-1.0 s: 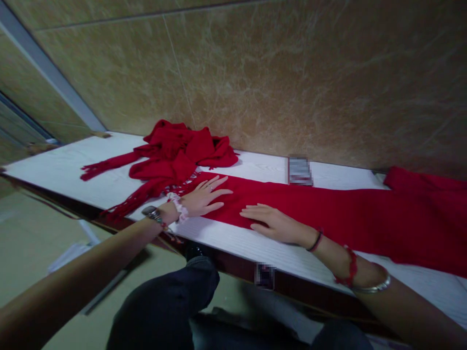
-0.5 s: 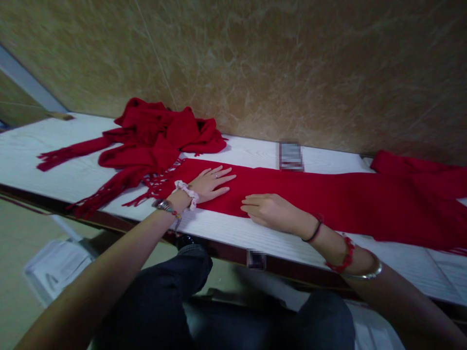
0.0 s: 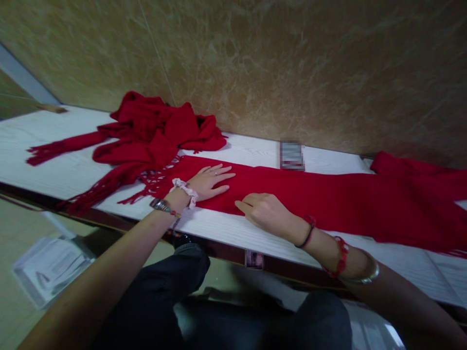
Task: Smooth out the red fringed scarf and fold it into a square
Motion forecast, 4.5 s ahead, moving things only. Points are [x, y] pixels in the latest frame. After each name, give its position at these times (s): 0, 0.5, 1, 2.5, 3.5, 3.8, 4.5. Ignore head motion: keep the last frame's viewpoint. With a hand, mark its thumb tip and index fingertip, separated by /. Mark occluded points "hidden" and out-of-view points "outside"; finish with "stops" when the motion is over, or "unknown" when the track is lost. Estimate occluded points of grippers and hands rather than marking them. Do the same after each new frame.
right hand: [244, 212]/[239, 210] [249, 209]/[249, 212] [246, 222]/[242, 221] [261, 202]/[260, 182] [276, 217]/[262, 211] [281, 214]/[264, 210] [272, 219]/[267, 210]

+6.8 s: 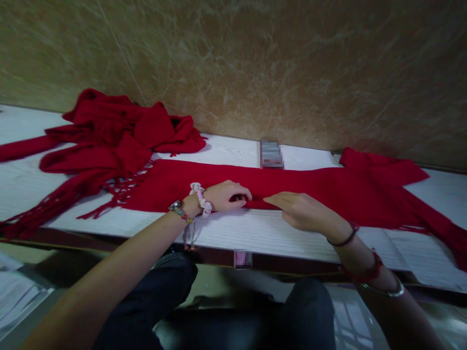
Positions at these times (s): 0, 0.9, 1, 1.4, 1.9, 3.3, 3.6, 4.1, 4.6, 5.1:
left hand: [245, 203]/[250, 204] [245, 207]/[252, 187] [245, 207]/[252, 187] [253, 221]/[262, 197] [240, 219]/[259, 203] [254, 225]/[265, 215] [264, 225]/[276, 212] unknown
right hand: [284, 209]/[264, 201] [278, 220]/[272, 216] [279, 222]/[273, 219] [277, 220]/[271, 219] [277, 227]/[273, 229] [276, 222]/[271, 198] [274, 221]/[274, 195] [279, 218]/[283, 193] [290, 206]/[295, 188] [353, 216]/[341, 208]

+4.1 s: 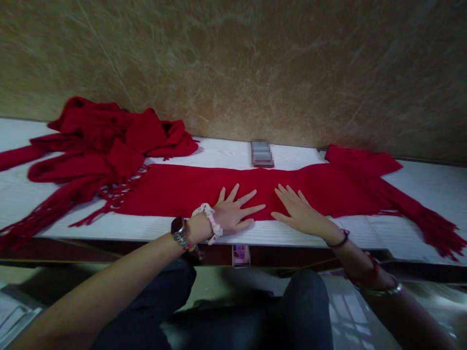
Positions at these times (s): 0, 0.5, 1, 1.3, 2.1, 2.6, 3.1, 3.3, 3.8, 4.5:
right hand: [271, 212]/[274, 189] [281, 201]/[285, 184] [337, 204]/[327, 199] [325, 211]/[319, 206] [338, 204]/[323, 206] [331, 212]/[324, 213] [329, 213]/[317, 207] [332, 214]/[316, 207] [299, 192]/[299, 179] [287, 202]/[284, 186]

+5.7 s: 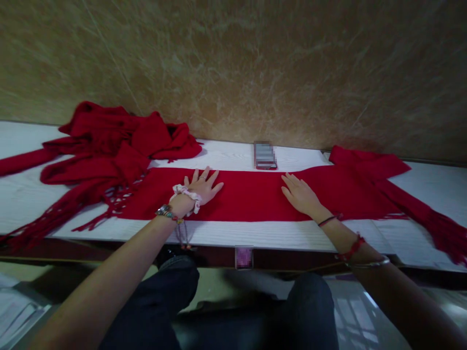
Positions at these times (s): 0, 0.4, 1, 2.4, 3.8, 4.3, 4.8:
left hand: [222, 183]/[217, 172] [188, 183]/[185, 172] [148, 188]/[160, 181] [194, 196]/[197, 182] [224, 190]/[225, 176] [254, 211]/[260, 203] [271, 209]/[275, 208]
right hand: [284, 188]/[282, 177] [272, 184]/[273, 173] [229, 197]/[226, 184] [221, 220]/[210, 207] [280, 205]/[274, 190] [302, 216]/[293, 209] [300, 210]/[296, 211]

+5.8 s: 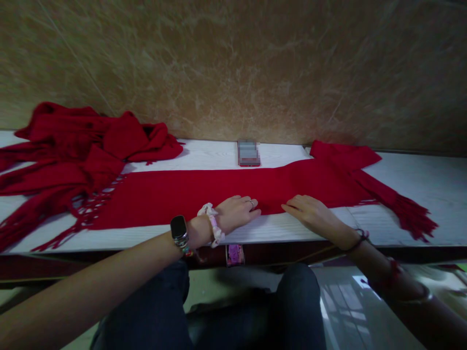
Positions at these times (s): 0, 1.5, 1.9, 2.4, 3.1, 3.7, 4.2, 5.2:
left hand: [249, 215]/[255, 214] [248, 209]/[255, 197] [249, 212]/[254, 196] [232, 206]/[236, 189] [178, 212]/[187, 193] [167, 196]/[174, 183] [155, 193]/[163, 182] [223, 173]/[224, 172]
right hand: [291, 211]/[281, 209] [269, 193]/[262, 187] [260, 186]/[252, 179] [261, 186]/[257, 174] [254, 204]/[249, 188] [214, 206]/[213, 190] [210, 207]/[207, 194] [224, 211]/[223, 213]

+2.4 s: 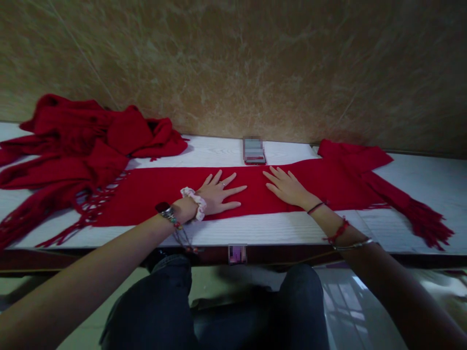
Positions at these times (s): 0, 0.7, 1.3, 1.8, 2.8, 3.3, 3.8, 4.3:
red fringed scarf: [253, 191] [253, 191] [253, 191] [253, 191] [253, 189] [252, 190] [255, 172] [313, 187]
left hand: [237, 205]/[242, 188] [183, 210]/[192, 190] [172, 193]/[179, 180] [160, 190]/[168, 178] [229, 171]/[229, 169] [231, 168]/[227, 169] [267, 124]/[270, 125] [348, 161]/[347, 155]
right hand: [268, 185]/[264, 173] [261, 203]/[255, 187] [220, 205]/[218, 188] [216, 206]/[213, 192] [230, 210]/[229, 212] [233, 216]/[232, 219] [304, 171]/[294, 174] [380, 195]/[369, 193]

